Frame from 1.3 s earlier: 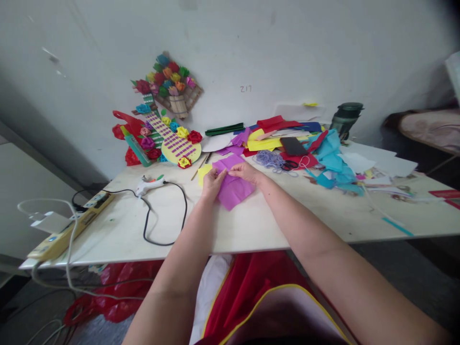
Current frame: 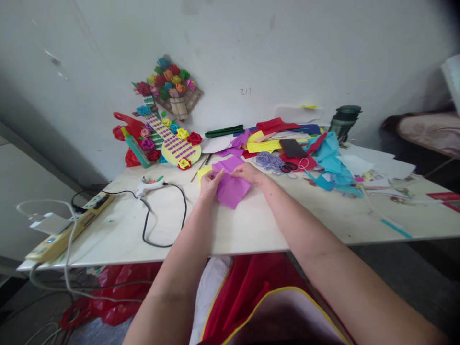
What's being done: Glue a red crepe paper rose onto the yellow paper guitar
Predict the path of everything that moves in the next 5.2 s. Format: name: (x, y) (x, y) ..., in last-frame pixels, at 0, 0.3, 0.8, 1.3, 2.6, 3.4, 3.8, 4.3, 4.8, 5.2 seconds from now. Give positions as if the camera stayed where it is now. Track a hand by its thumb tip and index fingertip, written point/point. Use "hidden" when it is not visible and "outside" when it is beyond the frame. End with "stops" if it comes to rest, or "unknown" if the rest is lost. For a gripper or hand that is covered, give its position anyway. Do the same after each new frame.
purple paper square: (231, 189) (226, 179) (228, 171) (230, 177) stops
left hand: (224, 170)/(220, 178) (212, 167)/(213, 174) (219, 170)/(214, 173) (221, 172)/(216, 180) (218, 172)/(214, 179) (216, 173)/(213, 179) (215, 172)/(213, 178) (215, 172)/(212, 178) (219, 170)/(217, 177) (221, 172)/(219, 176)
right hand: (228, 175)/(236, 177) (231, 164)/(234, 172) (230, 170)/(236, 170) (231, 177)/(234, 175) (230, 174)/(234, 175) (229, 174)/(226, 169) (231, 174)/(227, 172) (234, 175)/(228, 175) (235, 172)/(229, 175) (235, 176)/(226, 169)

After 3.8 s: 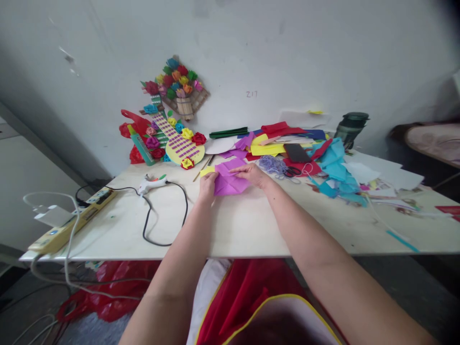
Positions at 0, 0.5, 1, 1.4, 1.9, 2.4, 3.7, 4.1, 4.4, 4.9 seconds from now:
purple paper square: (231, 182) (231, 182) (232, 181) (232, 182) (232, 182) (233, 181) (237, 187) stops
left hand: (218, 173)/(215, 179) (218, 173)/(215, 179) (222, 171)/(220, 178) (224, 173)/(222, 177) (224, 172)/(221, 179) (226, 171)/(222, 180) (231, 175)/(225, 182) stops
right hand: (234, 176)/(230, 174) (237, 177)/(231, 176) (238, 174)/(232, 176) (238, 178)/(229, 171) (239, 177)/(230, 176) (237, 167)/(237, 171) (231, 176)/(241, 179) (231, 177)/(239, 181) stops

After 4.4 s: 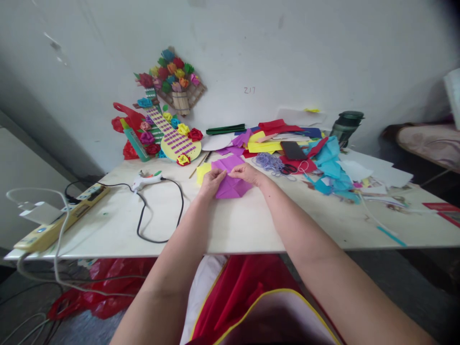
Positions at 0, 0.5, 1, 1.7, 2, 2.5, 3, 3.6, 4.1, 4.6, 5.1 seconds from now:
purple paper square: (232, 185) (233, 186) (230, 182) (231, 185) (225, 174) (225, 171) (226, 174) (226, 177) stops
left hand: (228, 172)/(223, 178) (228, 174)/(224, 178) (224, 170)/(220, 176) (227, 172)/(223, 178) (213, 164)/(214, 172) (212, 163)/(213, 168) (221, 167)/(215, 177) (219, 168)/(216, 174) (219, 171)/(215, 174) stops
right hand: (228, 176)/(234, 178) (228, 175)/(234, 178) (229, 173)/(238, 177) (230, 174)/(237, 177) (235, 157)/(232, 165) (224, 170)/(228, 171) (224, 175)/(231, 175) (226, 172)/(234, 173) (229, 170)/(234, 173) (230, 171)/(233, 172) (233, 171)/(230, 168)

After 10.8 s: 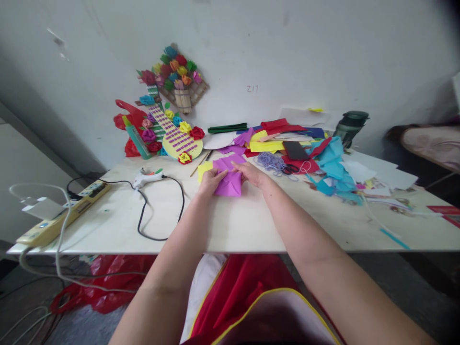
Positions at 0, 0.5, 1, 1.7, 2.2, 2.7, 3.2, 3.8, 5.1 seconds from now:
left hand: (229, 173)/(222, 178) (230, 175)/(226, 175) (231, 177)/(226, 179) (230, 177)/(228, 176) (226, 173)/(224, 174) (225, 174)/(224, 172) (221, 174)/(225, 169) stops
right hand: (229, 165)/(233, 174) (227, 169)/(233, 173) (228, 171)/(234, 174) (229, 173)/(233, 174) (229, 173)/(234, 173) (233, 172)/(230, 170) (235, 171)/(229, 168) (237, 173)/(230, 172) (229, 173)/(237, 176)

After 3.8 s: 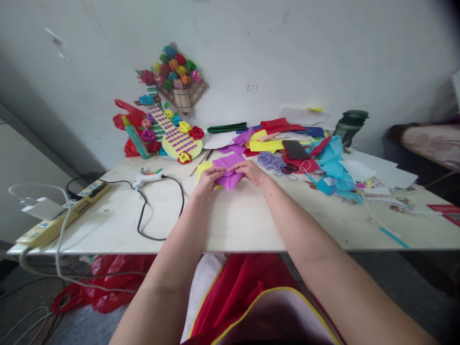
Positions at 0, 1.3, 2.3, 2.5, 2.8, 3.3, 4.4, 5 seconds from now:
right hand: (236, 172)/(229, 172) (229, 173)/(236, 176) (227, 167)/(234, 171) (226, 166)/(233, 170) (225, 166)/(232, 170) (228, 166)/(236, 171) (227, 164)/(236, 170) (231, 166)/(235, 170)

